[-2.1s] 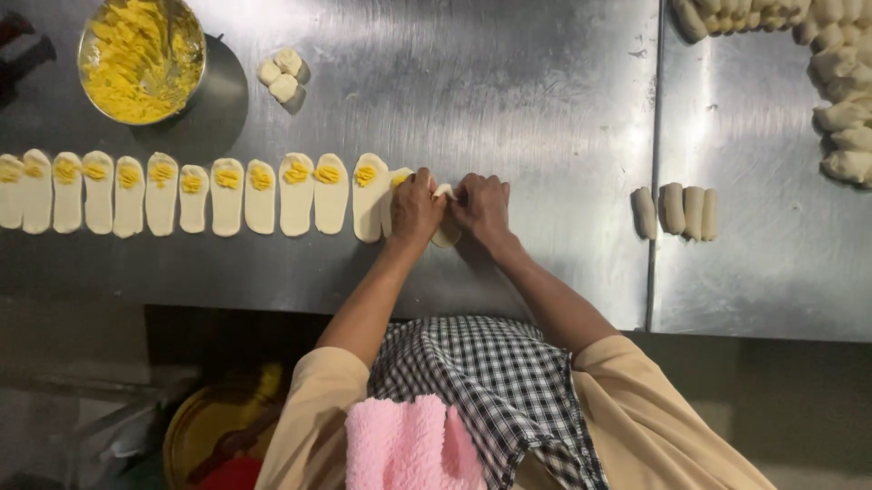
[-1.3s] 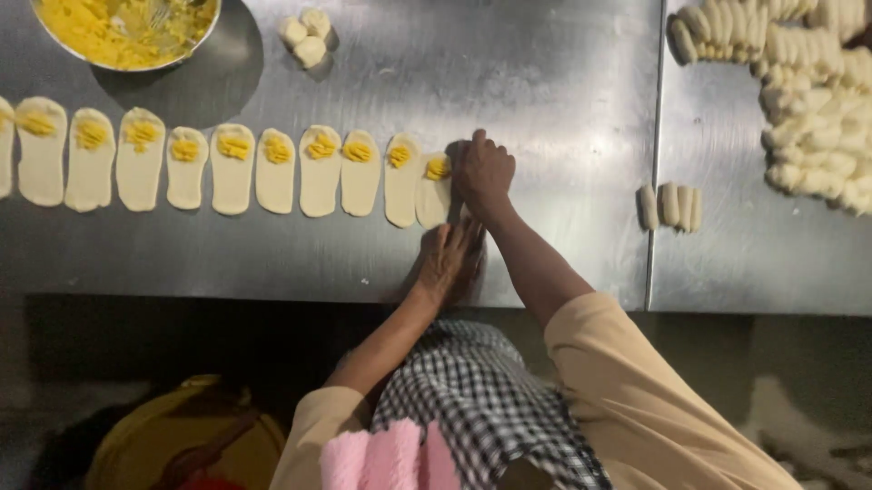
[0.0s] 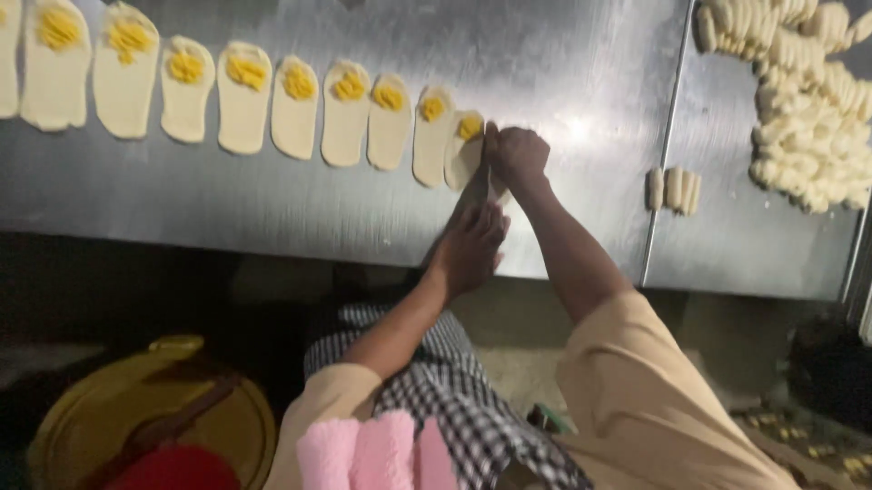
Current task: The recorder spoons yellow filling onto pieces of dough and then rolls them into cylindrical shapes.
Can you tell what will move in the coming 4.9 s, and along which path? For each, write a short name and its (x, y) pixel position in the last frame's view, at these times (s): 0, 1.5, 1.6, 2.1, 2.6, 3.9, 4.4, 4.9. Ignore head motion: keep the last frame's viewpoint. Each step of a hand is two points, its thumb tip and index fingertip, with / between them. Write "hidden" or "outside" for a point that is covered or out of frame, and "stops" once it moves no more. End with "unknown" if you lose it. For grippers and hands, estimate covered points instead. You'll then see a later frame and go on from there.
filled dough piece: (496, 195) (484, 232) (492, 231) (530, 229) (659, 181) (655, 189) stops
filled dough piece: (465, 147) (465, 147) (465, 147) (465, 147) (465, 147) (467, 163) (461, 165) (457, 162)
left hand: (501, 254)/(503, 215) (367, 220)/(353, 206) (368, 223)/(354, 207) (435, 163)/(442, 140) (458, 115)/(472, 99) (461, 158)/(470, 136) (467, 144)/(464, 139) (459, 206)/(471, 166)
right hand: (490, 124)/(501, 151) (461, 259)/(495, 223) (477, 189)/(507, 161) (532, 249)/(533, 222) (653, 194)/(666, 187) (498, 160)/(505, 129) (478, 164)/(487, 154) (482, 146)/(492, 126)

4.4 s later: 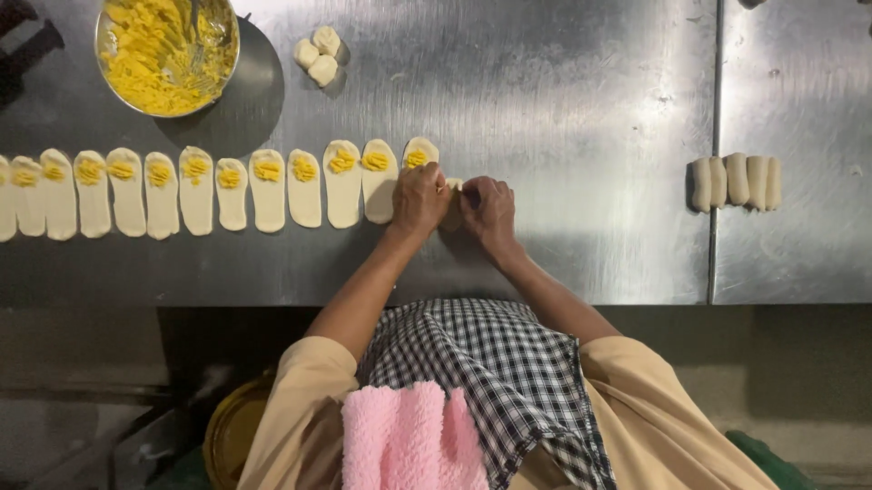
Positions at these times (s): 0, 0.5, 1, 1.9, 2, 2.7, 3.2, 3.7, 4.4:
filled dough piece: (452, 201) (447, 199) (452, 211) (464, 224) (458, 223) (462, 226) (451, 284) (460, 282) (473, 279)
left hand: (445, 184)/(440, 180) (447, 242)/(449, 205) (441, 245)/(446, 217) (445, 261)/(447, 234) (441, 251)/(445, 228) (390, 282)/(396, 267) (307, 257)/(294, 245) stops
right hand: (462, 200)/(467, 189) (459, 183)/(465, 162) (419, 134)/(435, 142) (425, 163)/(441, 181) (412, 162)/(428, 173) (431, 181)/(447, 198) (397, 317)/(433, 284) (399, 251)/(444, 222) (466, 282)/(469, 274)

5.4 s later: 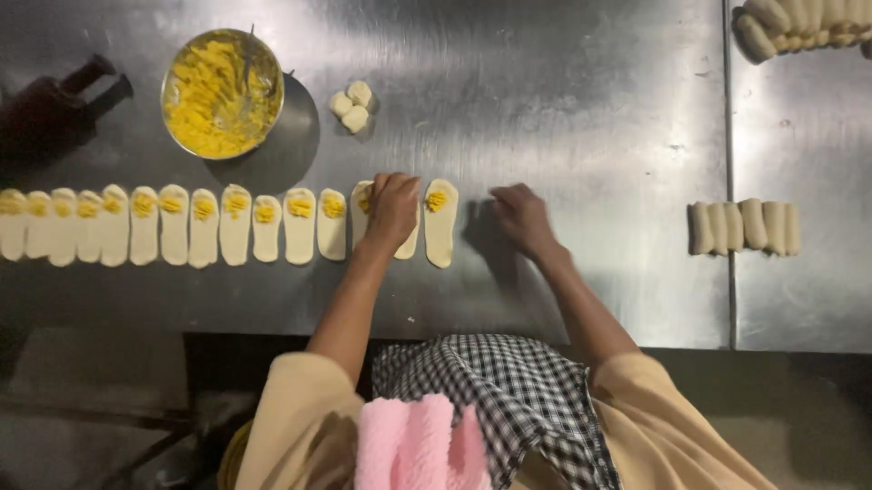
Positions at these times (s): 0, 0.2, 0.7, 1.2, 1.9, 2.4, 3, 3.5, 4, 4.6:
filled dough piece: (440, 223) (438, 224) (439, 230) (440, 224) (429, 237) (436, 244) (419, 253) (431, 246) (432, 257) (419, 252)
left hand: (413, 191)/(417, 179) (422, 186)/(433, 178) (417, 223)/(422, 213) (437, 209)/(428, 207) (431, 290)/(431, 257) (421, 308)/(421, 273) (411, 298)/(407, 264) (428, 298)/(427, 264) (444, 306)/(439, 268) (383, 321)/(388, 300)
right hand: (500, 206)/(494, 190) (450, 189)/(445, 170) (456, 223)/(450, 219) (445, 219)/(452, 209) (418, 167)/(431, 165) (425, 186)/(443, 206) (394, 181)/(414, 193) (407, 192)/(422, 216) (401, 200)/(416, 210) (399, 218)/(413, 227)

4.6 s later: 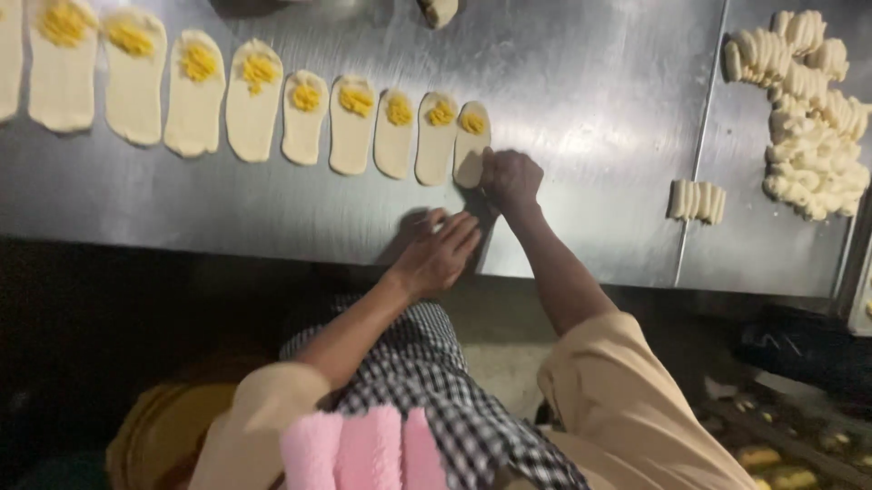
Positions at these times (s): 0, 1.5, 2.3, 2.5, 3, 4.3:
filled dough piece: (492, 191) (483, 243) (669, 206) stops
filled dough piece: (471, 144) (471, 144) (471, 144) (469, 162) (478, 167) (468, 164)
left hand: (464, 259)/(473, 237) (358, 215)/(347, 201) (478, 113)/(486, 106) (476, 126)/(483, 121) (484, 151)/(490, 129) (471, 226)/(481, 187)
right hand: (494, 151)/(500, 163) (515, 249)/(519, 229) (525, 133)/(524, 116) (496, 130)/(492, 127) (498, 160)/(510, 145) (465, 99)/(476, 112)

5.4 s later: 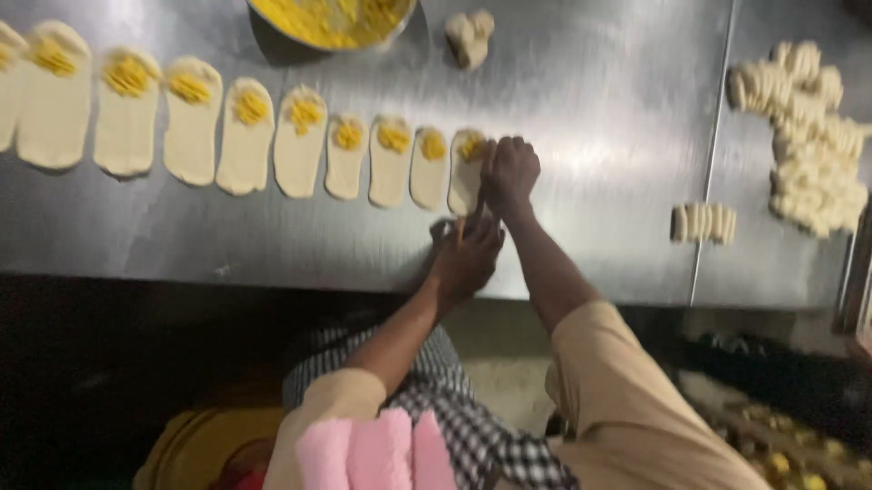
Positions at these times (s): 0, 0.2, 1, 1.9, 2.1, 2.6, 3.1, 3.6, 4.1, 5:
filled dough piece: (490, 212) (491, 225) (492, 205) (473, 243) (515, 244) (652, 248) (667, 230) stops
filled dough piece: (466, 171) (466, 171) (466, 171) (466, 171) (466, 171) (466, 171) (466, 171) (468, 188) (463, 186) (451, 206)
left hand: (492, 257)/(499, 225) (479, 259)/(490, 239) (353, 239)/(340, 218) (356, 247)/(341, 229) (355, 248)/(341, 229) (374, 217)/(368, 204) (463, 139)/(469, 122) (460, 193)/(474, 180) (472, 172)/(466, 160) (451, 249)/(468, 218)
right hand: (496, 145)/(500, 154) (485, 175)/(491, 197) (496, 167)/(498, 176) (456, 268)/(487, 238) (482, 173)/(521, 153) (695, 263)/(708, 260) (554, 187)/(555, 169) (503, 204)/(500, 192) (476, 183)/(483, 177) (457, 131)/(466, 133)

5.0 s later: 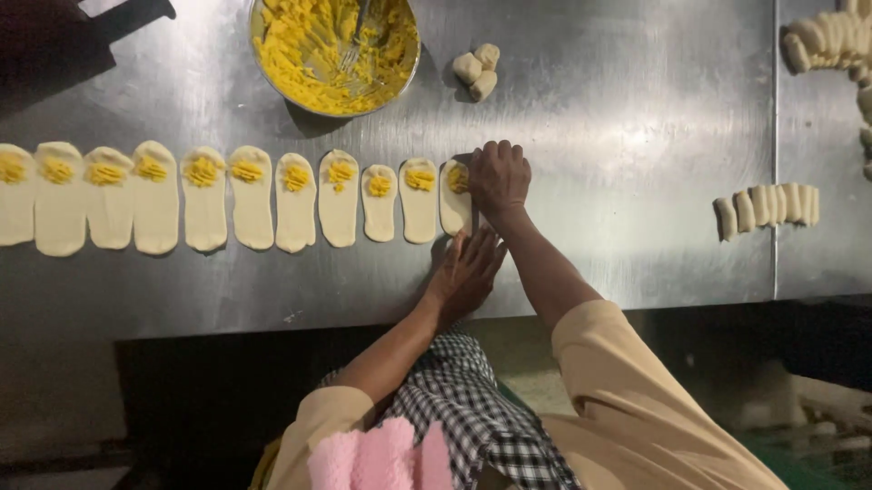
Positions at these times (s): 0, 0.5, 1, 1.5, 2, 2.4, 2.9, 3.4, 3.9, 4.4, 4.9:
filled dough piece: (484, 225) (487, 212) (487, 229) (489, 244) (480, 242) (487, 232) (477, 303) (648, 283) outside (749, 215) (749, 215)
left hand: (488, 267)/(499, 235) (485, 271)/(497, 245) (488, 281)/(493, 256) (480, 283)/(489, 253) (468, 292)/(485, 266) (299, 270)/(290, 251) (306, 275)/(291, 259) (312, 273)/(301, 260) (396, 219)/(395, 203) (446, 169)/(451, 151) (457, 193)/(463, 188)
right hand: (478, 155)/(487, 156) (479, 133)/(488, 147) (476, 163)/(485, 183) (477, 179)/(487, 201) (477, 182)/(487, 192) (483, 192)/(492, 216) (443, 332)/(472, 296) (455, 259)/(486, 230) outside (545, 187)/(543, 173) (489, 191)/(485, 181)

